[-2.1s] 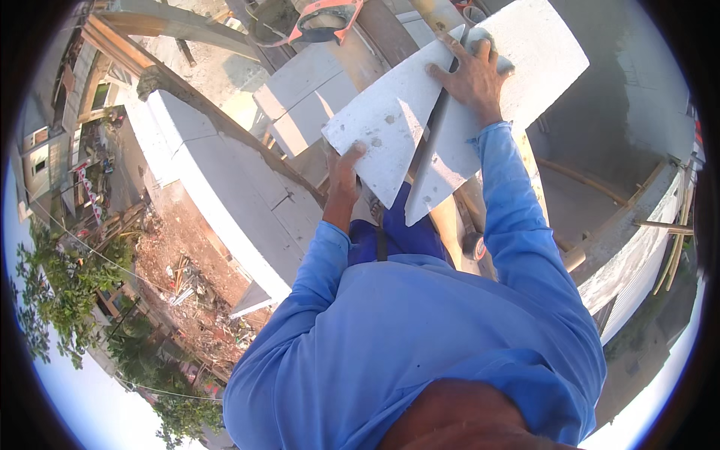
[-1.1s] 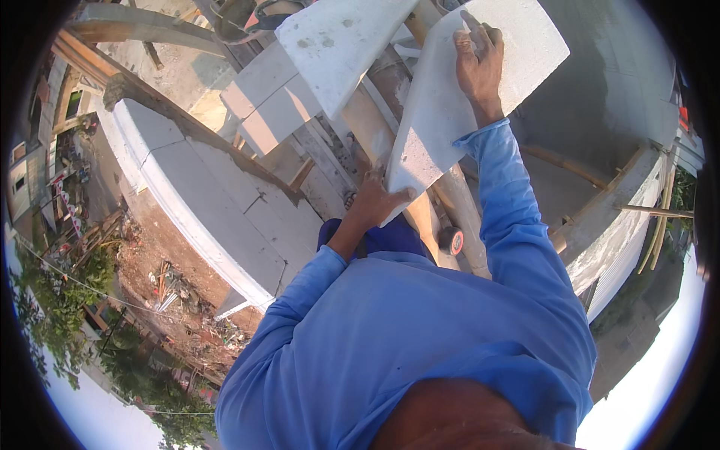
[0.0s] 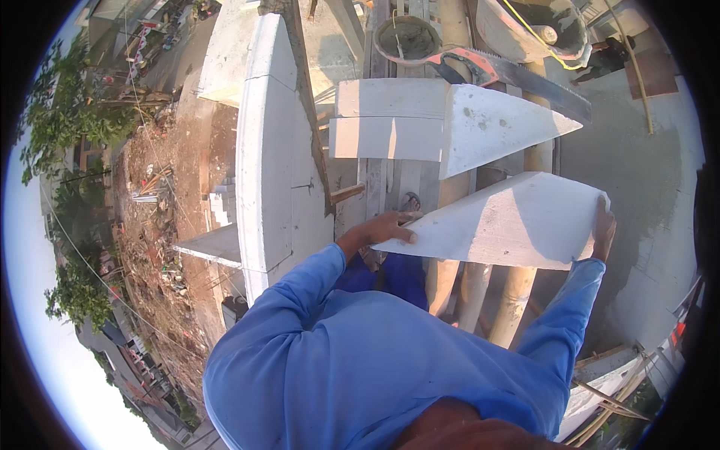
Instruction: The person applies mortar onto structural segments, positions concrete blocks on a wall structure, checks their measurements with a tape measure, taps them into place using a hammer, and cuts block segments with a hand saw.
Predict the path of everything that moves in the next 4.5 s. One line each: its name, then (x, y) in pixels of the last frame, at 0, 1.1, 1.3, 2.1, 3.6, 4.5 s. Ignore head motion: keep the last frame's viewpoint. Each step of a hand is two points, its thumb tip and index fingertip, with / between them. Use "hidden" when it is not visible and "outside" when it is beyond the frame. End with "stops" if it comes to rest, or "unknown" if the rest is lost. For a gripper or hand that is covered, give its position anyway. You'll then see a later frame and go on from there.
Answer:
large tapered white concrete block: (518, 223) (553, 217) stops
mortar bucket with yellow handle: (531, 28) (547, 18) (544, 16) (574, 30) (574, 30) (528, 15)
masonry trowel: (546, 35) (498, 21) outside outside (442, 9) (298, 67)
left hand: (412, 242)/(420, 215) (532, 28)/(514, 15) outside outside (314, 206)/(310, 200) (329, 134)/(325, 121)
right hand: (600, 196)/(601, 211) (525, 44)/(514, 45) (489, 19)/(495, 28) (515, 22)/(490, 10) (509, 4)/(503, 3) (510, 15)/(502, 28)

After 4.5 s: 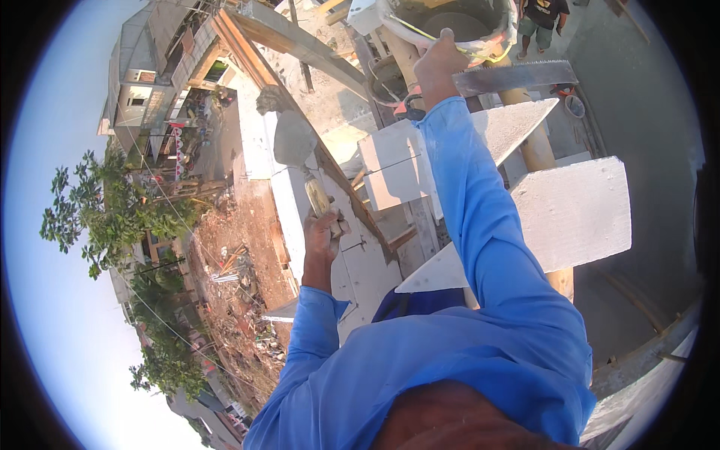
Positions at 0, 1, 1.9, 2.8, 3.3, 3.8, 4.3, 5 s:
mortar bucket with yellow handle: (452, 25) (306, 156) (321, 349) (318, 362) (333, 338) (345, 320) (353, 309) (339, 317)
masonry trowel: (302, 157) (312, 282) (331, 319) (362, 313) (358, 326) (321, 372) (336, 367) (338, 379)
left hand: (337, 210)/(334, 198) (343, 331)/(337, 314) (345, 355)/(340, 345) (374, 343)/(374, 337) (374, 355)/(373, 336) (346, 394)/(341, 386) (358, 391)/(347, 384) (353, 392)/(351, 390)
right hand: (449, 26)/(454, 40) (382, 86)/(384, 77) (330, 273)/(326, 266) (327, 296)/(325, 289) (345, 275)/(342, 268) (375, 267)/(372, 262) (390, 262)/(388, 257) (365, 264)/(365, 257)

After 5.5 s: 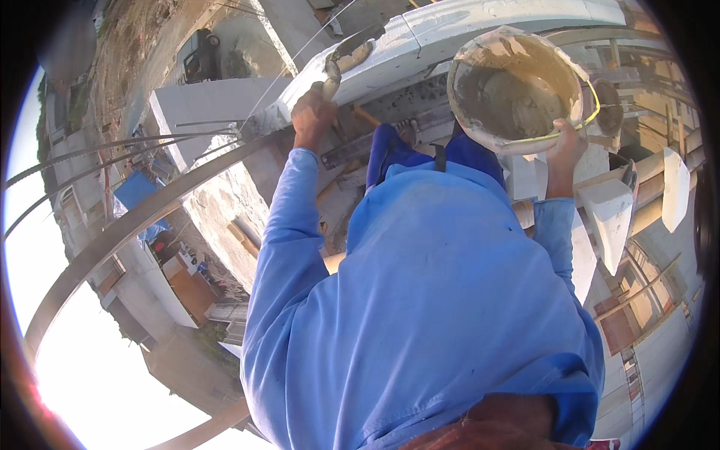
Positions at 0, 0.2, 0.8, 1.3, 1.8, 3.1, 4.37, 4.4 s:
mortar bucket with yellow handle: (518, 90) (520, 95) (518, 101) (517, 105) (519, 95) (517, 91) (532, 88) (532, 89)
masonry trowel: (343, 56) (361, 47) (473, 99) (508, 130) (435, 21) (315, 83) (514, 83) (511, 73)
left hand: (330, 102)/(320, 85) (342, 84)/(336, 71) (422, 107)/(426, 88) (472, 139)/(469, 130) (389, 84)/(399, 59) (289, 111)/(287, 95) (456, 104)/(471, 90) (449, 97)/(465, 81)
right hand: (557, 122)/(560, 119) (558, 122)/(562, 119) (558, 121)/(562, 115) (559, 122)/(561, 116) (559, 127)/(564, 124) (555, 119)/(559, 115) (571, 124)/(574, 121) (571, 124)/(573, 121)

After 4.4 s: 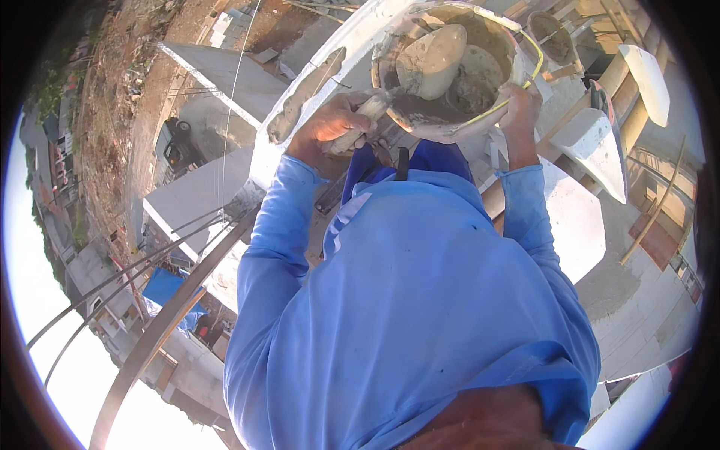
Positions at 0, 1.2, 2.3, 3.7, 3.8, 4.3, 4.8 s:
mortar bucket with yellow handle: (452, 70) (463, 78) (467, 69) (463, 70) (464, 68) (477, 53) (501, 44)
masonry trowel: (419, 70) (341, 21) outside (270, 132) (292, 114) (460, 70) (462, 16)
left hand: (369, 125)/(383, 99) (323, 56)/(313, 50) (342, 17)/(337, 20) (281, 187)/(266, 171) (300, 175)/(284, 155) (436, 87)/(433, 80) (431, 49)/(431, 47)
right hand: (504, 84)/(507, 79) (506, 98)/(510, 90) (502, 91)/(505, 87) (506, 84)/(513, 82) (507, 81)/(513, 77) (518, 65)/(515, 50) (537, 62)/(538, 57)

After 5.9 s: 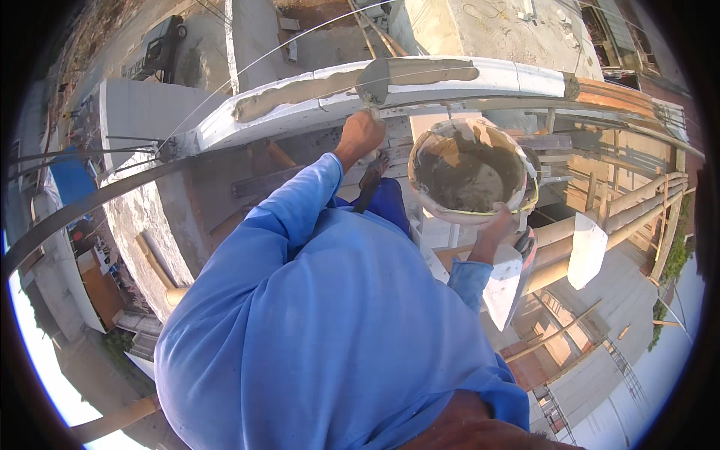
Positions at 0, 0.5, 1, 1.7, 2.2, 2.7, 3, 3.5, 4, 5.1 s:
large tapered white concrete block: (452, 322) (452, 322) (452, 322) (452, 322) (452, 322) (452, 322) (452, 322) (452, 322) (427, 311) (425, 307)
mortar bucket with yellow handle: (469, 169) (456, 158) (450, 153) (461, 171) (477, 185) (584, 229) (567, 264) (548, 288) hidden hidden
masonry trowel: (374, 88) (266, 120) (239, 173) (221, 119) (267, 138) (579, 174) (583, 239) (572, 284) hidden hidden
left hand: (378, 125)/(371, 121) (287, 148)/(280, 144) (238, 203)/(233, 197) (206, 145)/(208, 144) (237, 182)/(235, 179) (512, 174)/(525, 168) (552, 230)/(562, 220) (573, 278)/(578, 274) (456, 250)/(444, 234) (399, 258)/(441, 250)
right hand: (496, 205)/(503, 200) (488, 195)/(498, 185) (482, 195)/(486, 191) (488, 222)/(491, 217) (500, 243)/(504, 242) (566, 303)/(568, 298) (555, 300)/(554, 298) (530, 324)/(526, 318) (460, 358)/(455, 352) (436, 377)/(447, 376)

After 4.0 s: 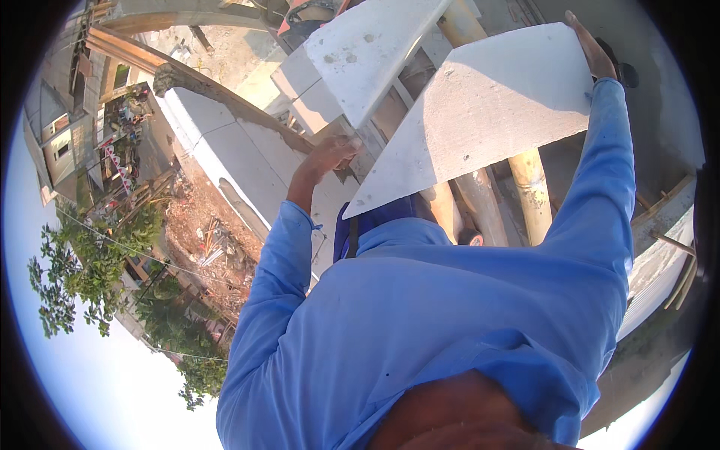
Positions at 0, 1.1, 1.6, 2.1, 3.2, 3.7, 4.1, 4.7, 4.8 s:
large tapered white concrete block: (489, 107) (438, 179) (396, 223) (378, 280) (236, 229) (246, 222) (262, 233) (279, 247) (280, 247)
left hand: (359, 135)/(356, 143) (396, 199)/(368, 153) (364, 234)/(362, 227) (397, 231)/(362, 201) (267, 234)/(241, 246) (286, 240)/(293, 225) (281, 253)/(288, 235) (297, 270)/(302, 252) (299, 269)/(304, 252)
right hand: (569, 20)/(562, 25) (604, 96)/(604, 60) (535, 169)/(495, 106) (512, 192)/(465, 136) (215, 199)/(189, 225) (212, 203)/(195, 230) (225, 222)/(210, 248) (242, 241)/(229, 266) (243, 242)/(231, 266)

